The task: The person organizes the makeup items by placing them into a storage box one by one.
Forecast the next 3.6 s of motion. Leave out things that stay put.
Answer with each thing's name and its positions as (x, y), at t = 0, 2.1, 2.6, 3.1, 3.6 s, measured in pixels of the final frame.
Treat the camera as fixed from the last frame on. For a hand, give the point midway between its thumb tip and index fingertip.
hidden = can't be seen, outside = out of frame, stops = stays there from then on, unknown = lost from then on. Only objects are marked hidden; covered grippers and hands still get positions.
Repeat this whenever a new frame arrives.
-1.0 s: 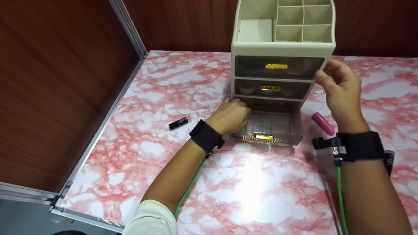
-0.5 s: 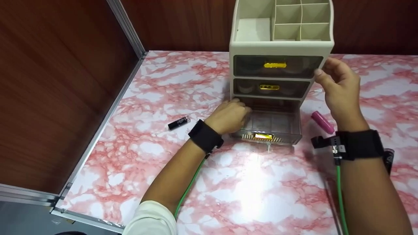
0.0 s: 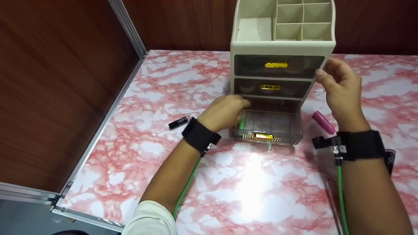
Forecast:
black lipstick with clear end: (179, 122) hidden (202, 114) (204, 111) hidden
left hand: (247, 107) (206, 103) (210, 100) (211, 98) unknown

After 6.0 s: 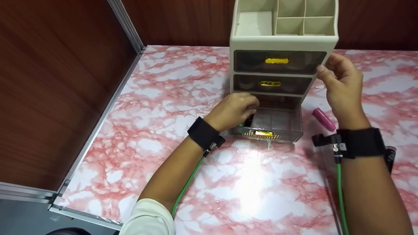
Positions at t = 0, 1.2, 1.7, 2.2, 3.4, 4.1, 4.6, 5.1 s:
left hand: (260, 107) (259, 112) (257, 114) (256, 115) (236, 73) (233, 84) (236, 88) (237, 90)
right hand: (323, 60) (323, 60) (323, 60) (323, 60) (323, 60) (323, 61) (327, 62) (357, 109)

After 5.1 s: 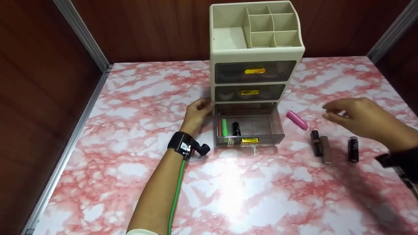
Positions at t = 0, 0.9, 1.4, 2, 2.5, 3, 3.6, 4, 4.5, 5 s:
glossy black lipstick: (353, 149) (353, 151) (361, 150) (311, 127) (264, 117) (248, 125) (239, 130) stops
right hand: (326, 108) (352, 145) (353, 139) (305, 109) (261, 107) (246, 116) (238, 122) (240, 119) (246, 118) (276, 110)

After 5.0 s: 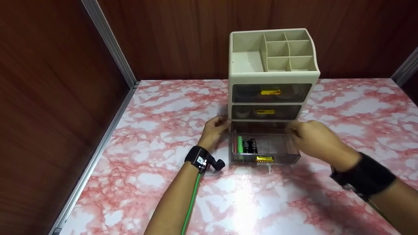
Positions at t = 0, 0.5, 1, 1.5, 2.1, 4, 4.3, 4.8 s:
pink lip balm tube: (313, 140) (313, 140) (313, 139) (315, 139) (319, 140) (283, 140) (272, 143) (265, 144)
right hand: (291, 130) (316, 128) (319, 138) (323, 139) (326, 134) (283, 135) (274, 136) (265, 134)

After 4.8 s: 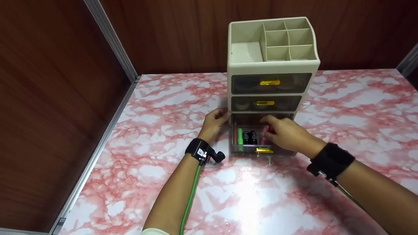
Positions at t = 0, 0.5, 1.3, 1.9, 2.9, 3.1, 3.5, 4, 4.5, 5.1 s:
beige concealer tube: hidden (345, 154) (345, 154) (345, 154) (345, 154) (345, 154) (345, 154) (343, 162) (338, 158) (319, 134)
right hand: (265, 126) (260, 130) (261, 129) (260, 129) (291, 128) (297, 130) (320, 140) (345, 149) (336, 146) (324, 125)

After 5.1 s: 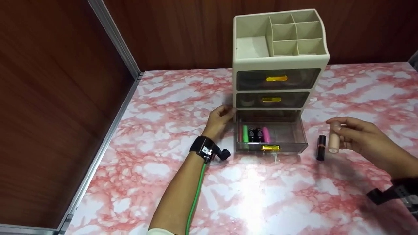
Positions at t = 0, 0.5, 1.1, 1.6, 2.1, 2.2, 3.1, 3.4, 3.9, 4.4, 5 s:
beige concealer tube: (334, 138) (320, 134) (288, 123) (274, 124) (274, 127) (273, 127) (269, 130) (268, 131) (266, 133) stops
right hand: (333, 123) (325, 119) (298, 110) (281, 115) (280, 120) (280, 121) (275, 122) (276, 123) (273, 128) (275, 127) (277, 127)

